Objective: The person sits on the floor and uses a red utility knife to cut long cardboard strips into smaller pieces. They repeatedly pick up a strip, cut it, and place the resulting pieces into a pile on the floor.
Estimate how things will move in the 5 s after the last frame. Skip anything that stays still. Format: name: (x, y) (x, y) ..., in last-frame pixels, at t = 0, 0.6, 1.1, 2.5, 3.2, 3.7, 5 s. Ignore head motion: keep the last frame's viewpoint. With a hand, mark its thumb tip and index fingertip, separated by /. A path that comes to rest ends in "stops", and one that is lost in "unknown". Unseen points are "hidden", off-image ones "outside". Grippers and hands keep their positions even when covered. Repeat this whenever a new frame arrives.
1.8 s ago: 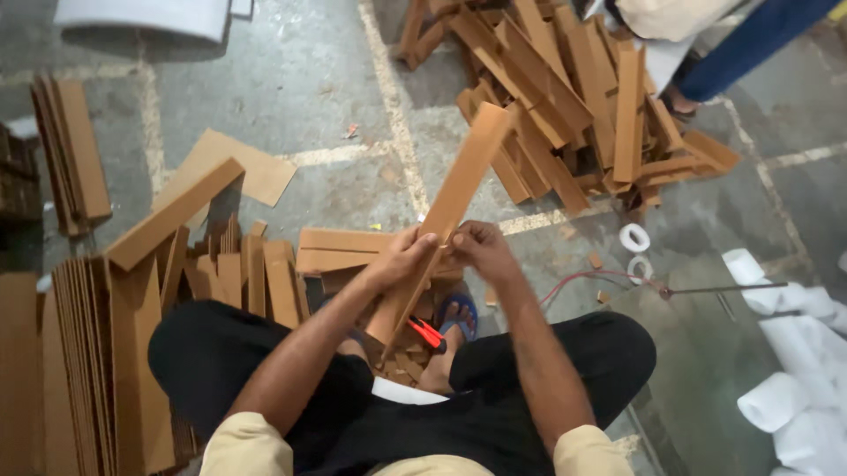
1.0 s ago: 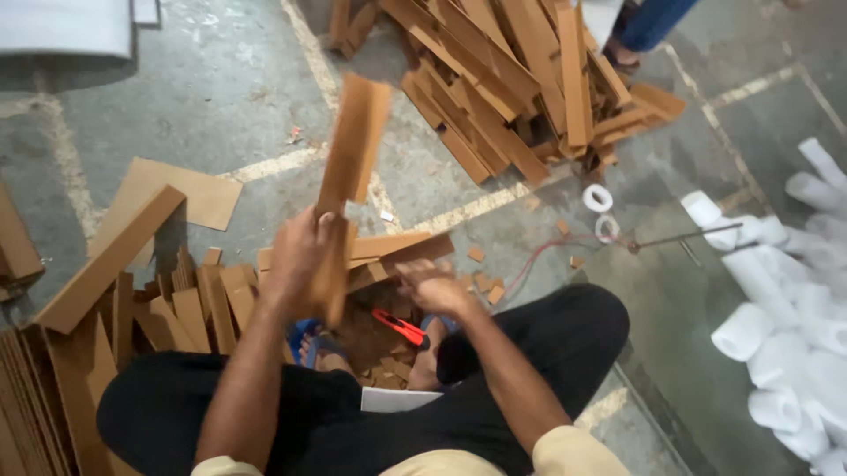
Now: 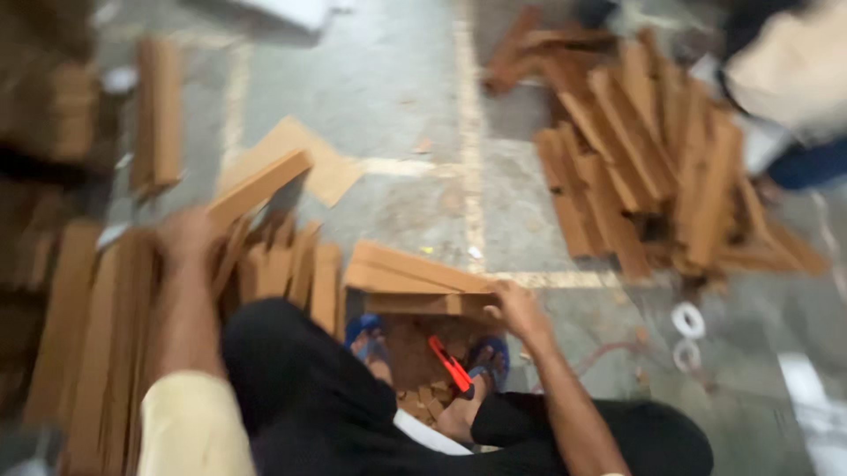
red utility knife: (450, 364) (450, 364) (450, 364) (450, 364) (447, 325) (443, 286) (439, 267)
angled brown cardboard strip: (245, 197) (404, 194) (432, 264) (437, 267) (432, 268) (431, 265) (436, 261)
notched cardboard template strip: (434, 305) (421, 296) (435, 281) (437, 261) hidden hidden hidden
left hand: (227, 222)/(212, 209) (327, 207)/(326, 215) (395, 277)/(391, 263) (414, 258)/(419, 252) (416, 255)/(417, 255) (416, 252)/(418, 251) (420, 249)/(421, 248)
right hand: (490, 313)/(493, 289) (489, 294)/(482, 287) (492, 282)/(489, 269) (514, 273)/(519, 265) (448, 329)/(454, 326) (434, 294)/(449, 273) (438, 281)/(449, 281)

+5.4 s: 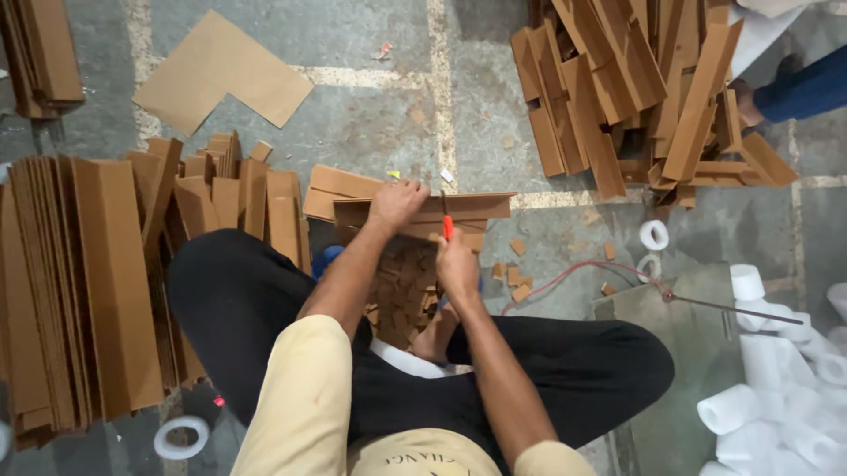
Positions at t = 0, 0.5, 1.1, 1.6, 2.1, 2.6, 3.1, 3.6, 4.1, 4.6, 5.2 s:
red utility knife: (447, 227) (444, 226) (447, 245) (447, 286) stops
angled brown cardboard strip: (426, 209) (427, 211) (432, 216) (444, 230) (462, 166) (555, 198) (492, 205) (478, 176) (672, 66) (728, 85) (728, 85)
notched cardboard template strip: hidden hidden hidden hidden (517, 270) (560, 305) (673, 397) (673, 397) (673, 397) (453, 288) (412, 326)
left hand: (417, 198)/(420, 192) (421, 202)/(421, 201) (424, 212)/(427, 207) (424, 241)/(438, 216) (440, 241)/(450, 228) (521, 225)/(527, 214) (498, 214)/(500, 218) (473, 183)/(466, 182) (365, 181)/(351, 139) (207, 256)/(175, 244) (133, 296)/(99, 270)
right hand: (440, 237)/(450, 236) (439, 240)/(452, 241) (443, 263)/(452, 265) (455, 246)/(459, 228) (495, 179)/(488, 175) (539, 221)/(534, 220) (511, 225)/(504, 224) (478, 265)/(483, 238) (649, 160)/(672, 153) (479, 232)/(483, 214) (474, 235)/(472, 223)

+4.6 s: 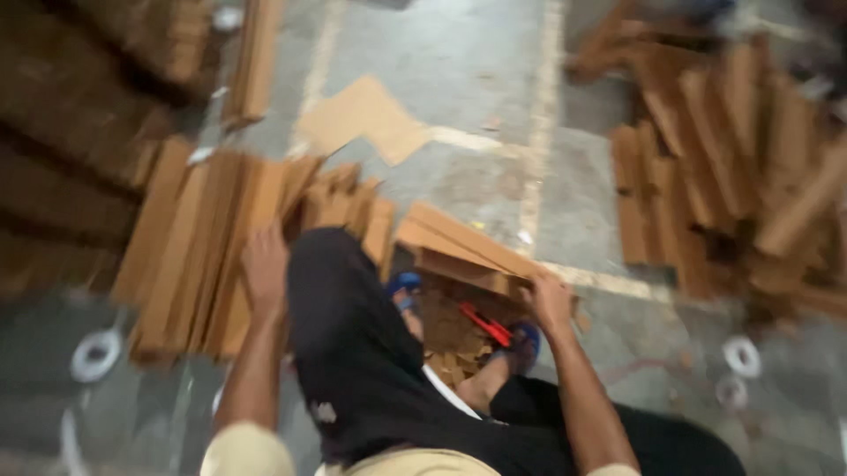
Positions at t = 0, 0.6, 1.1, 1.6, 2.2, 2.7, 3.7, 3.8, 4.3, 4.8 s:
red utility knife: (486, 325) (486, 325) (486, 325) (486, 325) (486, 325) (486, 325) (486, 325) (486, 325) (467, 322) (495, 292)
angled brown cardboard strip: (262, 238) (262, 238) (272, 205) (471, 256) (457, 268) (472, 269) (474, 267) (477, 260) (472, 266) (472, 258)
notched cardboard template strip: (483, 275) (443, 294) (457, 301) (500, 264) (485, 247) (501, 240) (496, 239) (498, 229) hidden hidden
left hand: (289, 248)/(269, 233) (228, 262)/(215, 234) (265, 204)/(257, 197) (477, 243)/(475, 244) (395, 248)/(392, 236) (399, 238)/(397, 226) (400, 220)/(387, 207) (403, 209)/(395, 188) (458, 251)/(462, 250) (457, 245)/(457, 247)
right hand: (523, 288)/(529, 272) (517, 289)/(518, 278) (518, 288)/(518, 280) (511, 293)/(511, 284) (524, 285)/(537, 269) (545, 285)/(551, 285) (561, 292)/(570, 289) (545, 294)/(551, 290) (463, 330)/(464, 322) (484, 302)/(497, 296)

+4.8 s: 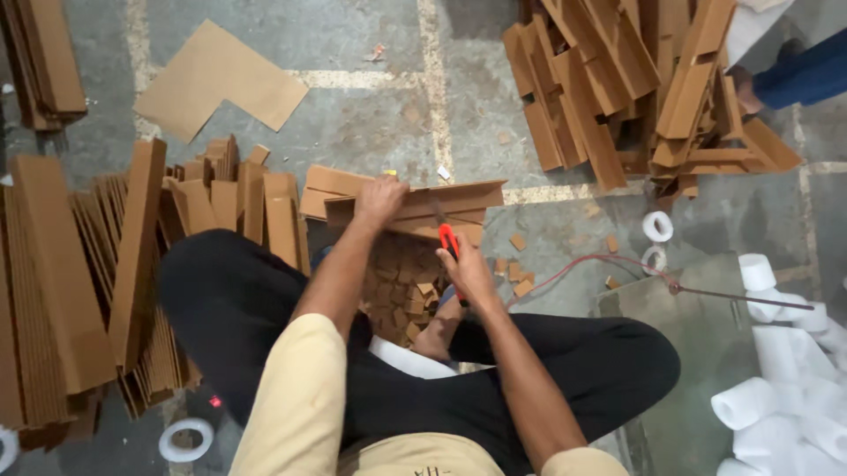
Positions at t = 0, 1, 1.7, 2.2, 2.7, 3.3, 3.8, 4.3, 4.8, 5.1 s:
red utility knife: (449, 242) (421, 224) (424, 228) (430, 225) (431, 223) (420, 272) (435, 284) stops
angled brown cardboard strip: (416, 205) (412, 206) (411, 200) (410, 206) (413, 211) (418, 203) (430, 216) (502, 142) (481, 207) (472, 196)
left hand: (397, 195)/(396, 197) (395, 195)/(396, 194) (395, 197)/(397, 192) (402, 194)/(404, 189) (409, 203)/(410, 199) (409, 196)/(416, 184) (412, 234)/(421, 220) (488, 173)/(486, 163) (469, 199)/(463, 201) (474, 187)/(475, 196)
right hand: (440, 253)/(451, 242) (414, 236)/(427, 231) (421, 241)/(433, 235) (422, 236)/(435, 232) (424, 229)/(436, 227) (420, 280)/(430, 267) (435, 201)/(430, 198) (503, 166)/(500, 158) (486, 219)/(480, 212) (496, 200)/(484, 207)

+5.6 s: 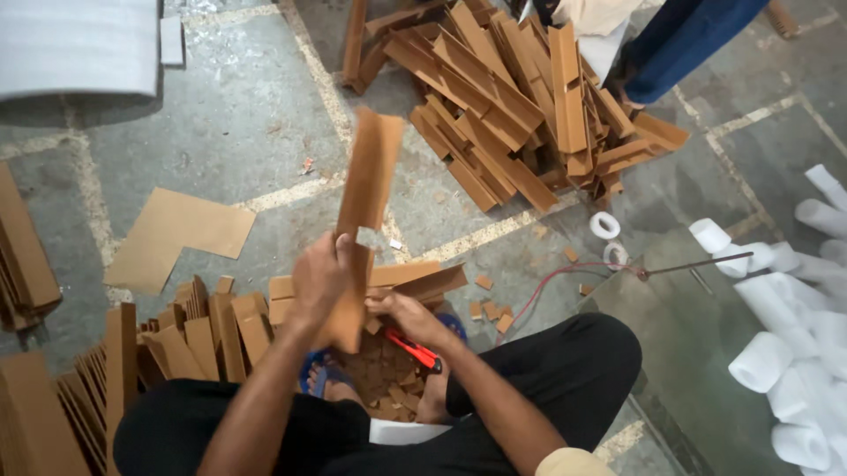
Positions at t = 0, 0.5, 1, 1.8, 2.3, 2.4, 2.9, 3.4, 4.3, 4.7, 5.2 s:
red utility knife: (413, 349) (413, 349) (413, 349) (413, 349) (413, 349) (413, 349) (413, 349) (413, 349) (386, 283) (370, 279) (368, 279)
angled brown cardboard strip: (357, 231) (536, 79) (548, 80) (568, 84) stops
angled brown cardboard strip: (119, 397) (119, 397) (103, 388) (324, 252) (359, 278) (357, 277) (373, 273) (367, 264) stops
notched cardboard template strip: (390, 292) (390, 292) (368, 301) (361, 292) (356, 265) (354, 264) (367, 263) (360, 253) hidden hidden hidden
left hand: (346, 235)/(340, 245) (273, 295)/(257, 267) (116, 397)/(84, 405) (315, 244)/(319, 242) (312, 275)/(313, 270) (294, 282)/(290, 272) (290, 281)/(282, 271) (274, 271)/(260, 258) (344, 257)/(345, 257) stops
right hand: (391, 307)/(376, 298) (524, 162)/(532, 150) (404, 288)/(400, 269) (404, 274)/(395, 267) (413, 265)/(408, 249) (419, 267)/(417, 250) (441, 258)/(448, 251) (438, 256)/(446, 245) (381, 298)/(388, 281) (365, 292)/(374, 279) (363, 291)/(375, 283)

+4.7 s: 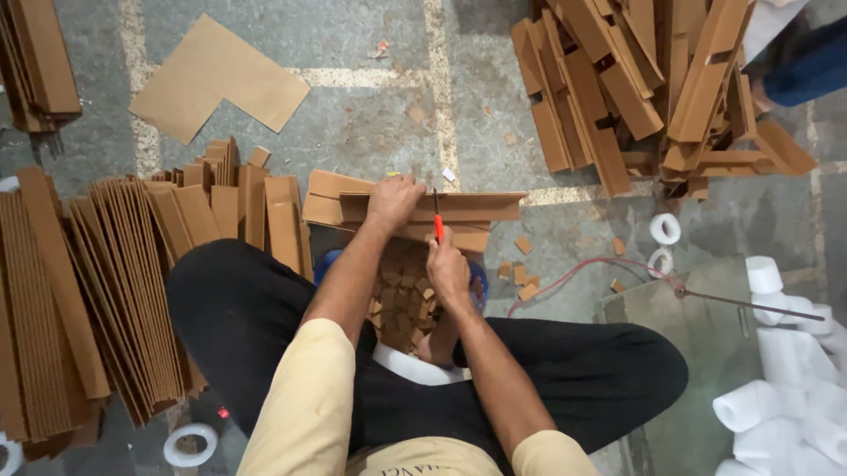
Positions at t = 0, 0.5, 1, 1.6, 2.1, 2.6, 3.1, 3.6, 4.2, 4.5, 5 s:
red utility knife: (438, 229) (438, 228) (436, 210) (455, 229) (454, 230) (454, 220) (455, 239) (458, 293) stops
angled brown cardboard strip: (431, 208) (433, 206) (436, 208) (435, 210) (437, 210) (440, 210) (440, 202) (448, 228) (504, 190) (586, 226) (514, 222)
left hand: (413, 196)/(415, 195) (415, 196)/(419, 193) (421, 199)/(422, 194) (423, 201)/(428, 194) (430, 199)/(433, 194) (433, 201)/(434, 198) (432, 197)/(434, 195) (426, 238)/(441, 212) (501, 221)/(502, 205) (550, 237)/(551, 228) (509, 222)/(506, 226)
right hand: (432, 242)/(444, 230) (432, 241)/(444, 236) (431, 220)/(442, 220) (450, 243)/(461, 241) (447, 242)/(459, 241) (447, 234)/(460, 234) (450, 257)/(461, 256) (457, 233)/(461, 220) (523, 204)/(523, 191) (566, 234)/(567, 221) (518, 228)/(508, 232)

